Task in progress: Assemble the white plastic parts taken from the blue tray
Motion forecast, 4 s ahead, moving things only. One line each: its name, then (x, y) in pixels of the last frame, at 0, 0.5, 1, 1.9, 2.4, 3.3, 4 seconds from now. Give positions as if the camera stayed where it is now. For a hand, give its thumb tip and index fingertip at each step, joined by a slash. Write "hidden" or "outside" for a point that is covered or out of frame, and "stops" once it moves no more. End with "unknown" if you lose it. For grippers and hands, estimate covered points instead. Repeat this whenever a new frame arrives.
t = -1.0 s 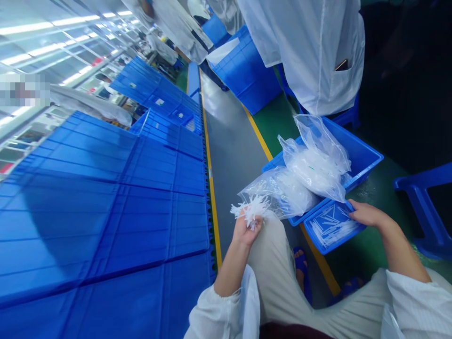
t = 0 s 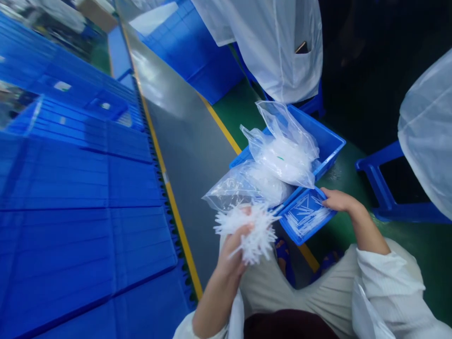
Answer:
bunch of white plastic sticks: (249, 230) (317, 220) (317, 221) (315, 222) (314, 221) hidden hidden
left hand: (254, 225)/(250, 213) (314, 226)/(317, 212) (325, 242)/(323, 211) (311, 243)/(323, 214) (304, 238)/(314, 217) (317, 229)/(314, 203) (314, 226)/(315, 209)
right hand: (322, 204)/(318, 199) (327, 209)/(323, 204) (326, 210)/(324, 206) (326, 211)/(322, 207) (328, 212)/(323, 208) (327, 206)/(322, 201) (326, 203)/(316, 195)

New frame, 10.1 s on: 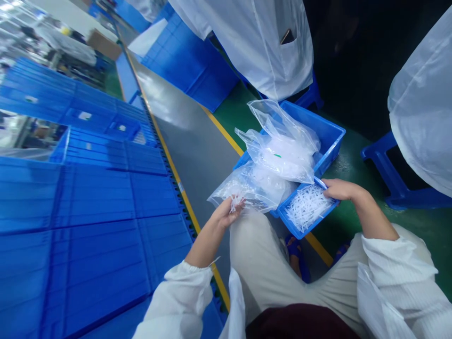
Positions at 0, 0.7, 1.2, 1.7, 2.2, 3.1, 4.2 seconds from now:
bunch of white plastic sticks: hidden (227, 214) (221, 234) (305, 209) (316, 206) hidden hidden

